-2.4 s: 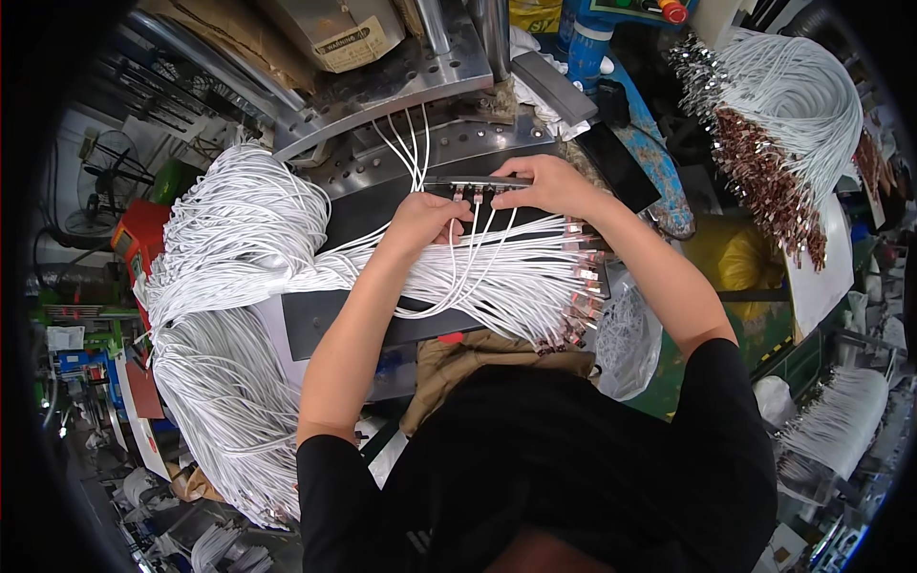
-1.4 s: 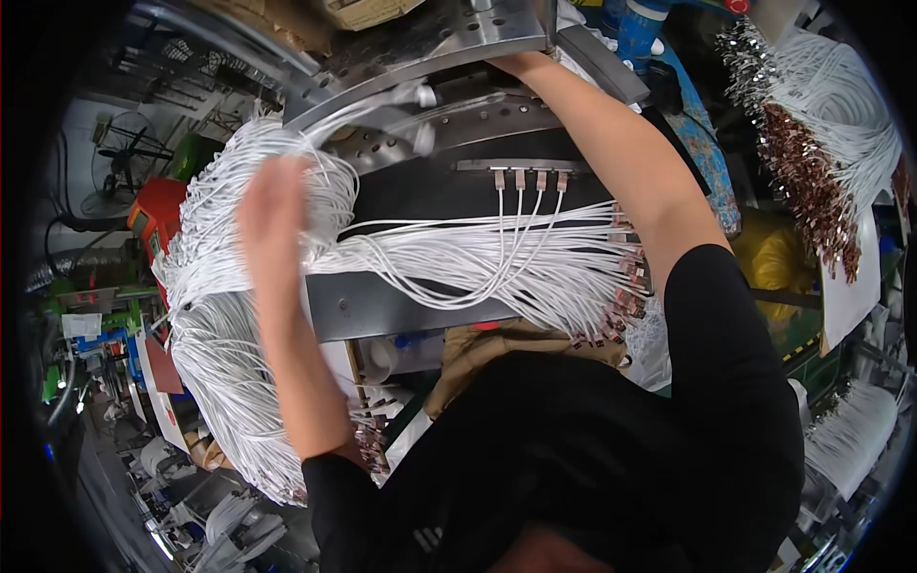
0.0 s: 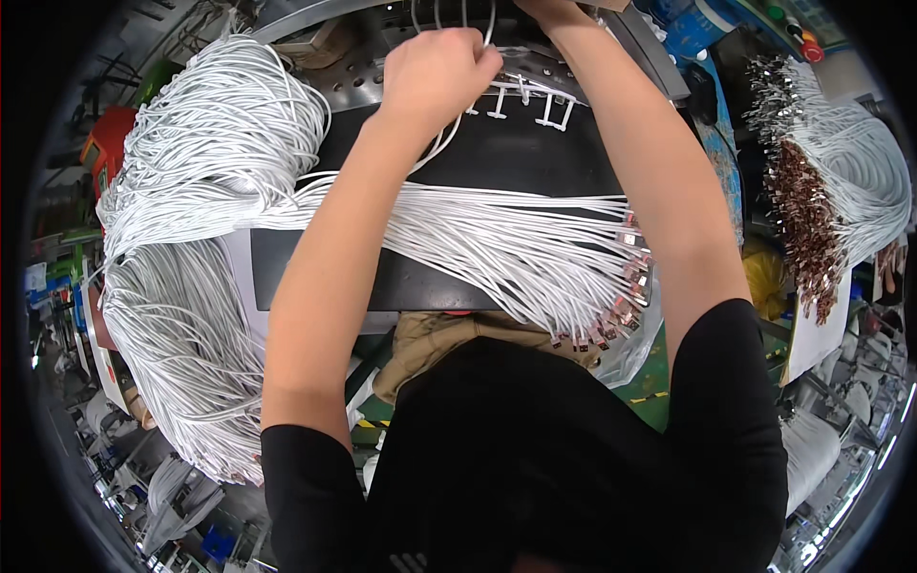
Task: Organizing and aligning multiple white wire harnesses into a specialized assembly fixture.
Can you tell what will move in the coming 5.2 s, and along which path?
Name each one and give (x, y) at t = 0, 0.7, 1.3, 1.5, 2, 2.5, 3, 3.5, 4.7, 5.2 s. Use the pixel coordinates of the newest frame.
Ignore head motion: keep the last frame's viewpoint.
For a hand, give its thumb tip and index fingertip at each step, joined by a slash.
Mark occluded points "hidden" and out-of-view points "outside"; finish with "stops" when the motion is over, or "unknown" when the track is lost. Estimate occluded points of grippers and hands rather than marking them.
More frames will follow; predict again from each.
set of four white cables: (458, 79) (459, 91) (457, 101) stops
set of four white cables: hidden hidden hidden hidden hidden hidden hidden hidden (537, 180) (483, 222)
left hand: (485, 57)/(467, 60) (439, 36)/outside (398, 333)/(414, 355) (337, 311)/(354, 311) (370, 300)/(387, 306) (367, 304)/(390, 312) (525, 257)/(521, 215) (392, 133)/(364, 157) (472, 208)/(450, 235) (532, 189)/(547, 205)
right hand: outside (466, 28)/(485, 2) (742, 245)/(723, 244) (604, 325)/(609, 317) (574, 357)/(564, 339) (607, 341)/(607, 328) (552, 141)/(545, 115) (648, 303)/(650, 306) (602, 154)/(587, 129) (534, 127)/(511, 124)

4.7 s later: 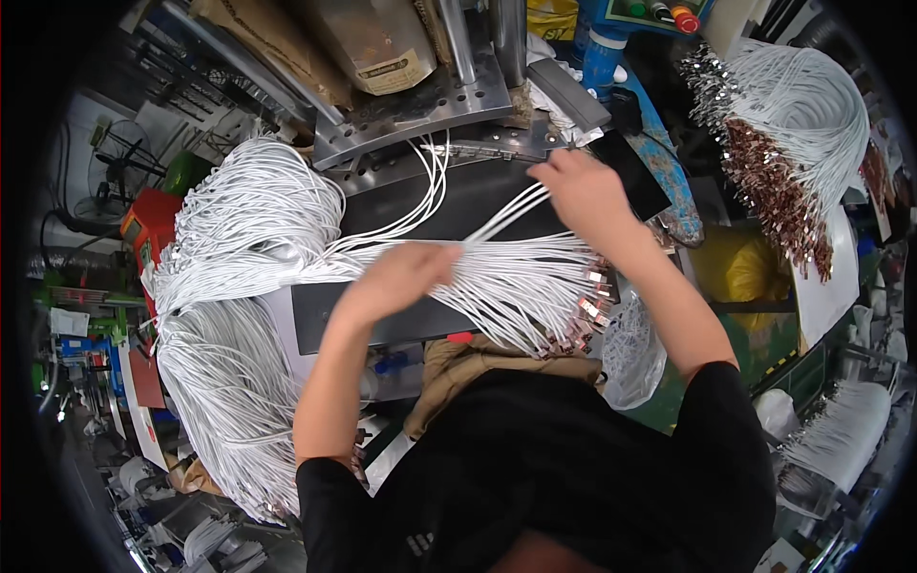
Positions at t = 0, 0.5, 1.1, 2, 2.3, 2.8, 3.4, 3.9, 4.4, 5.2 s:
metal fixture bar: (480, 149) (480, 149) (486, 158) (480, 166) (484, 168) (501, 166) (506, 174) (494, 195) stops
set of four white cables: (433, 183) (433, 183) (433, 183) (433, 183) (433, 183) (433, 183) (433, 183) (439, 153) (428, 157) (475, 254)
set of four white cables: (499, 219) (467, 259) (457, 235) (472, 234) (467, 241) (472, 245) (478, 246) (493, 262) stops
left hand: (455, 249)/(444, 275) (499, 228)/(517, 239) (478, 194)/(487, 198) (498, 193)/(500, 201) (484, 193)/(487, 202) (477, 201)/(479, 213) (469, 187)/(475, 203) (451, 180)/(432, 182) (434, 153)/(445, 171) (475, 280)/(468, 306)
right hand: (551, 188)/(535, 172) (490, 181)/(475, 182) (505, 174)/(495, 177) (501, 175)/(495, 167) (500, 183)/(493, 174) (502, 184)/(505, 173) (512, 190)/(514, 180) (523, 176)/(530, 167) (506, 140)/(509, 137) (443, 64)/(457, 58)

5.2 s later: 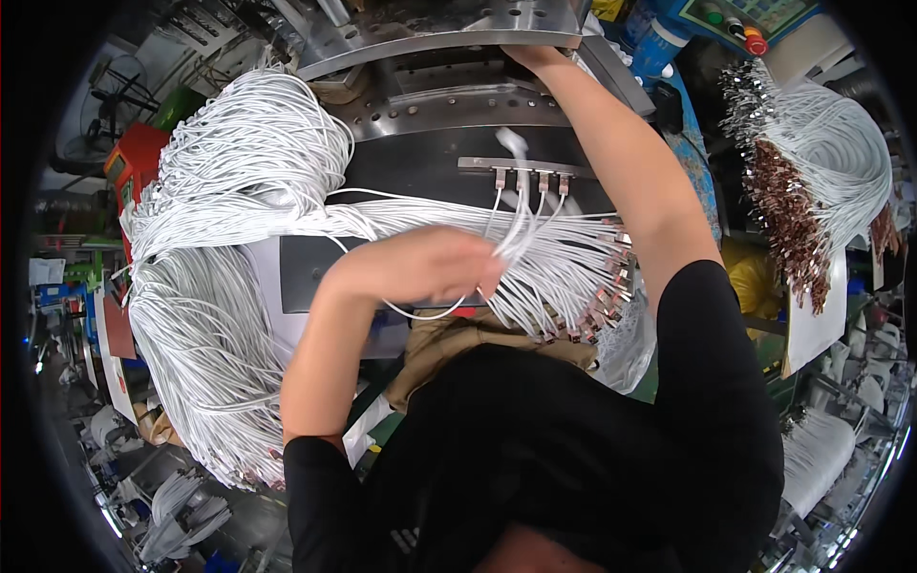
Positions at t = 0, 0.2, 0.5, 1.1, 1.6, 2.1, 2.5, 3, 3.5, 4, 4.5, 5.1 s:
metal fixture bar: hidden hidden (441, 86) (509, 115) stops
set of four white cables: (513, 229) (174, 191) (276, 216) hidden hidden hidden hidden hidden hidden hidden hidden hidden
set of four white cables: (516, 236) (516, 236) (516, 236) (516, 236) (516, 236) (516, 236) (516, 219) (468, 87) (453, 125) stops
white plastic runner: hidden hidden hidden hidden hidden (563, 129) (581, 141) stops
left hand: (499, 255)/(484, 282) (155, 205)/(181, 184) (285, 197)/(275, 183) (346, 162)/(347, 154) (340, 162)/(342, 157) (471, 226)/(479, 212) (527, 239)/(528, 219) (504, 104)/(478, 118) (443, 79)/(431, 76) (437, 67)/(430, 40) (403, 335)/(417, 353) (359, 325)/(367, 326)
right hand: (484, 18)/(500, 15) (485, 10)/(497, 10) (503, 70)/(504, 60) (472, 13)/(455, 12) (469, 9)/(448, 9) (585, 112)/(579, 109) (576, 175)/(571, 159) (522, 7)/(518, 7) (468, 55)/(471, 36) (474, 65)/(482, 51) (690, 271)/(681, 286) (588, 353)/(591, 334)

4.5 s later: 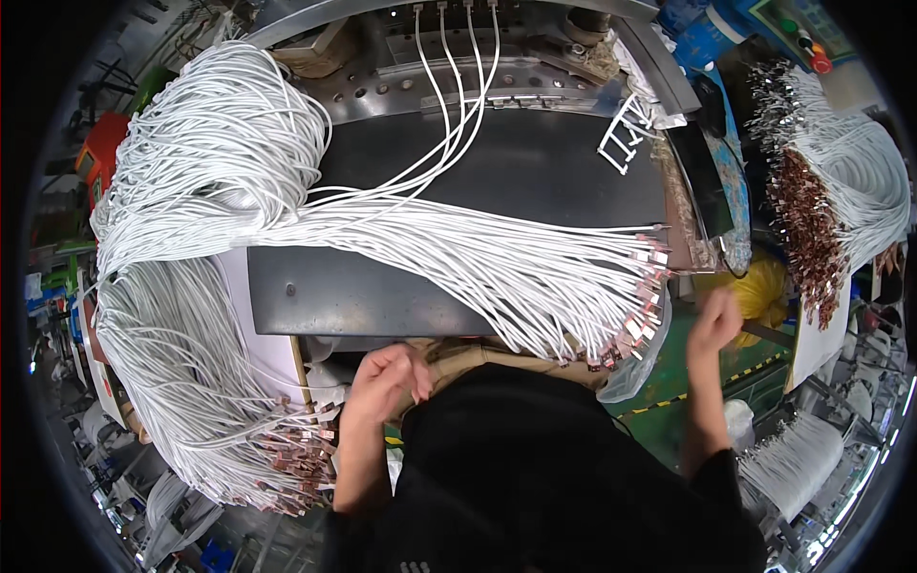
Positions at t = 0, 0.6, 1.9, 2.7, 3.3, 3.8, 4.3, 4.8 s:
set of four white cables: hidden hidden hidden hidden (514, 155) (517, 137) (508, 149) (509, 232)
white plastic runner: (628, 132) (628, 132) (740, 303) hidden hidden hidden hidden hidden
left hand: (400, 355)/(417, 374) (349, 330)/(359, 330) (400, 188)/(393, 177) (472, 168)/(449, 188) (429, 159)/(425, 159) (429, 166)/(407, 169) (510, 163)/(485, 162) (548, 217)/(559, 236)
right hand: (717, 290)/(706, 304) (595, 359)/(599, 338) (739, 296)/(726, 290) (506, 244)/(504, 188) (583, 173)/(583, 162) (618, 144)/(611, 134) (561, 171)/(546, 152) (543, 167)/(525, 153)

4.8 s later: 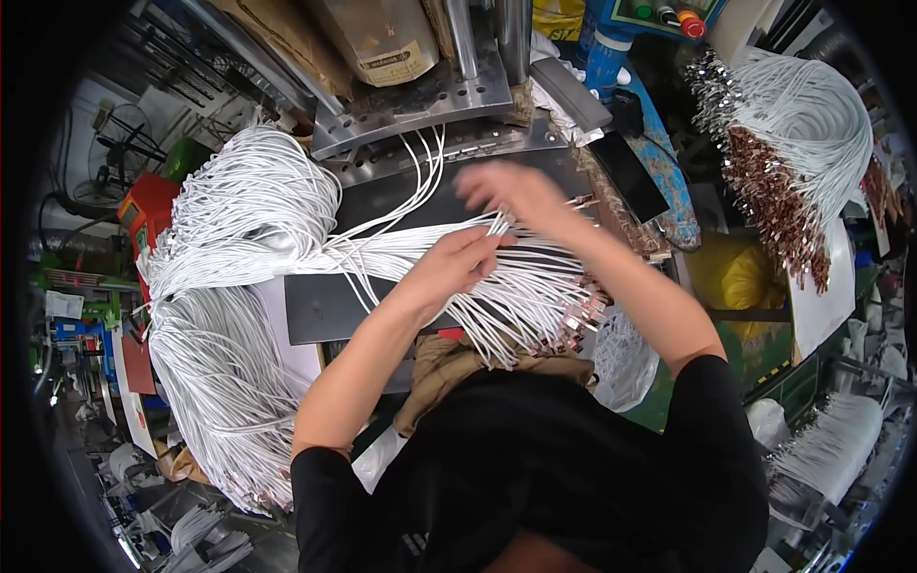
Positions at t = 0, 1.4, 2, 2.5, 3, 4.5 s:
metal fixture bar: (473, 148) (481, 160) (480, 166) (496, 167) (500, 170) (481, 189)
set of four white cables: (426, 169) (426, 169) (426, 169) (426, 169) (426, 169) (407, 157)
set of four white cables: (466, 251) (467, 239) (465, 244) (472, 241) (477, 241) (486, 249)
left hand: (491, 234)/(507, 249) (480, 189)/(483, 197) (486, 190)/(488, 200) (479, 190)/(482, 203) (461, 190)/(469, 201) (411, 171)/(419, 188)
right hand: (479, 198)/(469, 191) (498, 171)/(491, 162) (499, 178)/(494, 171) (506, 183)/(507, 176) (506, 191)/(508, 178) (442, 50)/(444, 52)

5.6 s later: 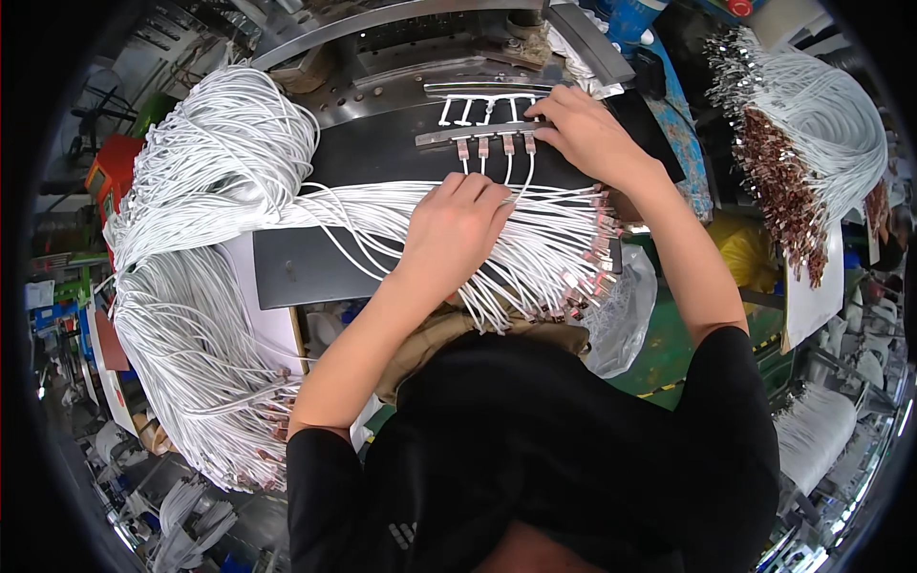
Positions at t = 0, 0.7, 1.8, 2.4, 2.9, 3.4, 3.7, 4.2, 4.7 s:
set of four white cables: (494, 186) (418, 85) (435, 100) (428, 110) stops
white plastic runner: (487, 109) (487, 109) (487, 109) (487, 109) (487, 109) (487, 109) (487, 109) (521, 144) hidden
left hand: (505, 213)/(503, 200) (442, 79)/(427, 91) (413, 48)/(413, 12) (342, 310)/(357, 316) (345, 314)/(352, 311) (350, 310)/(362, 314) (379, 311)/(396, 322) (403, 201)/(405, 184) (374, 136)/(363, 147)
right hand: (544, 129)/(534, 108) outside (444, 48)/(452, 40) (586, 321)/(581, 307) (575, 346)/(572, 327) (571, 321)/(572, 299) (632, 268)/(624, 282) (551, 139)/(546, 132) (605, 303)/(601, 306)

